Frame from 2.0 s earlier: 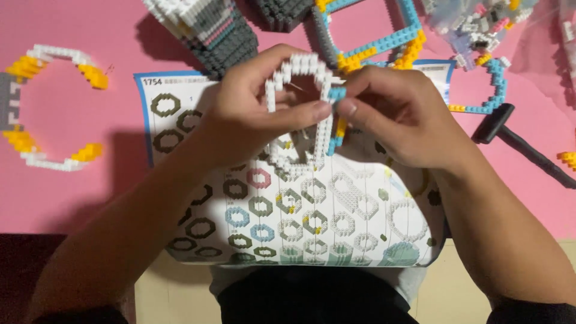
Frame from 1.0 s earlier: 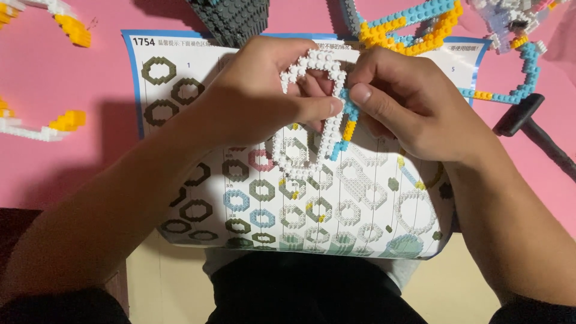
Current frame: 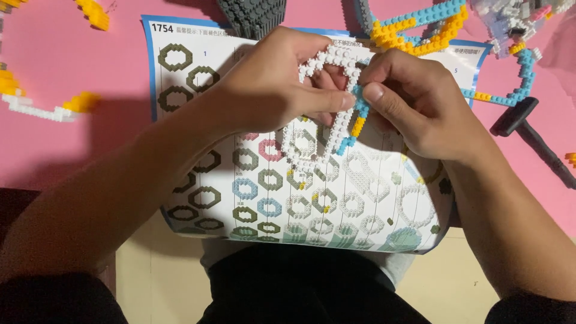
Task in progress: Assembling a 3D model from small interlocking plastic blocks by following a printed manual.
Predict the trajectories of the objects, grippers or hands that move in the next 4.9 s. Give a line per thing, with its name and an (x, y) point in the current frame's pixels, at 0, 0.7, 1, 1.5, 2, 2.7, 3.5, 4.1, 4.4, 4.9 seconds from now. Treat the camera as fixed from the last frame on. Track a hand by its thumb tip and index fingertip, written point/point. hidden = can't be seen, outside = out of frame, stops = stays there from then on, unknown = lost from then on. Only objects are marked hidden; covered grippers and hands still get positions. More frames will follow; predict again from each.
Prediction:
white oval block ring: (321, 108) (325, 91) (324, 89) (326, 82) (329, 38) (325, 33) (355, 61) (339, 63) (340, 68) (342, 75)
short blue and yellow block strip: (356, 123) (364, 103) (366, 102) (370, 93) (385, 40) (377, 61) (371, 127) stops
left hand: (355, 102)/(310, 90) (359, 82)/(334, 74) (356, 82)/(336, 72) (356, 76)/(332, 67) (359, 53)/(342, 7) (353, 71)/(345, 63) (372, 113)/(380, 87) (365, 76)/(356, 70) (365, 78)/(345, 86) (368, 82)/(346, 96)
right hand: (367, 89)/(368, 99) (367, 82)/(377, 105) (370, 81)/(381, 104) (380, 69)/(384, 95) (381, 70)/(385, 95) (369, 100)/(379, 118) (412, 48)/(406, 51) (375, 65)/(387, 62) (373, 71)/(381, 68) (374, 78)/(380, 75)

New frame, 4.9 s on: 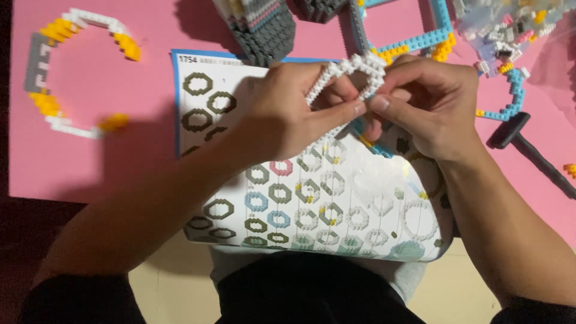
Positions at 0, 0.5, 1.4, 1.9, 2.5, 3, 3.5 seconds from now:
white oval block ring: (340, 97) (350, 92) (367, 92) (365, 89) (359, 103) (362, 119) (336, 71)
left hand: (363, 103)/(344, 115) (362, 105)/(352, 106) (367, 114)/(358, 113) (367, 112)/(358, 112) (355, 122)/(347, 122) (354, 111)/(350, 116) (350, 105)/(363, 14)
right hand: (369, 99)/(374, 96) (376, 98)/(379, 96) (385, 105)/(394, 101) (384, 101)/(396, 102) (368, 130)/(374, 116) (377, 120)/(380, 113) (408, 100)/(396, 87)

